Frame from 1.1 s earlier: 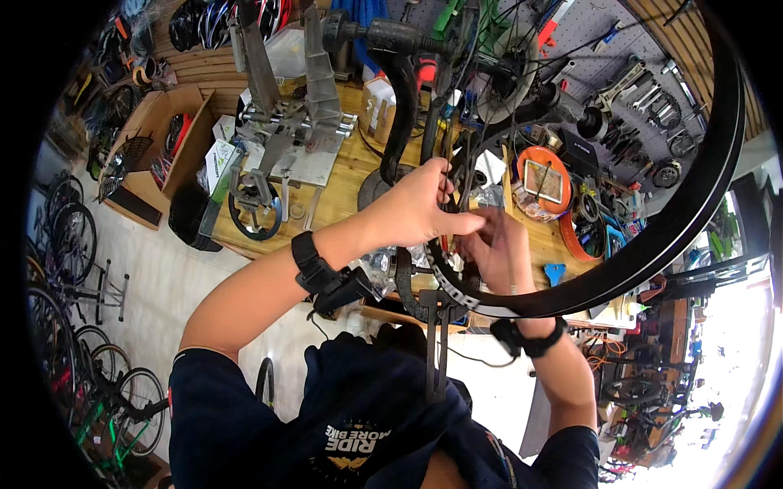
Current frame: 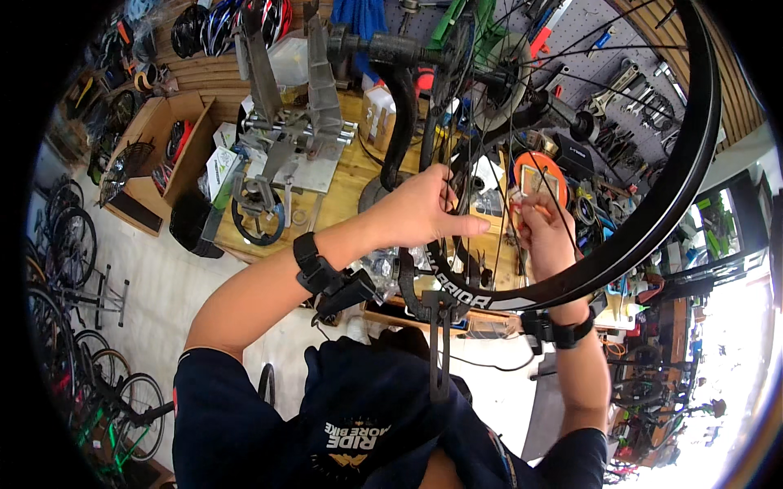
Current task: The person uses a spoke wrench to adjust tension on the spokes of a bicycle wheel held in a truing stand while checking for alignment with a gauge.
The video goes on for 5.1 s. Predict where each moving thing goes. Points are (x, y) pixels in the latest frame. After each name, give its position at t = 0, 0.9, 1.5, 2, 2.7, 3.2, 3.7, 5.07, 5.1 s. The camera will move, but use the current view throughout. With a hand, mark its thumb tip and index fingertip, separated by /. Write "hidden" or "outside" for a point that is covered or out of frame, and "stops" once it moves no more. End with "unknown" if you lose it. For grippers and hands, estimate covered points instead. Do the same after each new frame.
black bicycle wheel: (565, 134) (568, 153) (567, 151) (569, 152) (568, 147) (569, 144) (569, 146) (570, 155) (569, 154)
red spoke wrench: (519, 210) (465, 245) (449, 241) (446, 244) (443, 248) (447, 242) (451, 236) hidden hidden
left hand: (480, 236)/(451, 195) (461, 230)/(447, 174) (470, 219)/(444, 163) (459, 234)/(439, 216) (453, 234)/(439, 225) (461, 232)/(452, 214) (457, 246)/(456, 246) (458, 240)/(443, 217) (459, 240)/(443, 218)
right hand: (519, 209)/(515, 204) (467, 242)/(462, 232) (446, 241)/(449, 231) (452, 242)/(444, 235) (446, 246)/(448, 243) (457, 253)/(455, 225) (470, 236)/(479, 232) (442, 251)/(439, 225) (442, 250)/(441, 224)

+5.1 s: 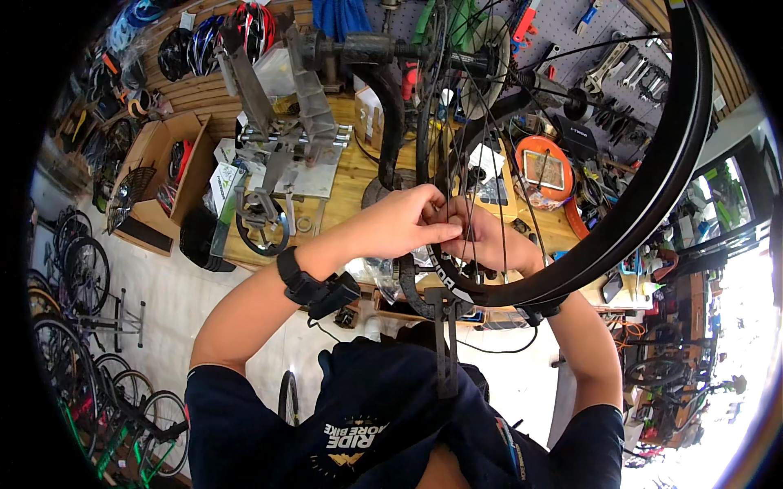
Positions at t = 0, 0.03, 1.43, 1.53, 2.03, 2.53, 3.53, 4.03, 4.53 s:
black bicycle wheel: (565, 134) (564, 134) (568, 143) (567, 142) (562, 132) (557, 131) (555, 121) (551, 114) (559, 121)
red spoke wrench: hidden hidden (449, 239) (450, 239) (446, 238) (449, 238) (455, 237) (485, 213) (479, 246)
left hand: (458, 234)/(441, 211) (459, 234)/(442, 212) (457, 232)/(442, 222) (458, 228)/(439, 213) (461, 227)/(447, 224) (459, 223)/(445, 206) (467, 195)/(443, 174) (468, 196)/(449, 177) (462, 193)/(443, 167)
right hand: (442, 247)/(438, 220) (443, 246)/(440, 219) (467, 250)/(470, 229) (457, 247)/(463, 225) (440, 254)/(448, 233) (439, 243)/(451, 235) (452, 247)/(460, 243) (482, 215)/(479, 215) (469, 246)/(459, 231)

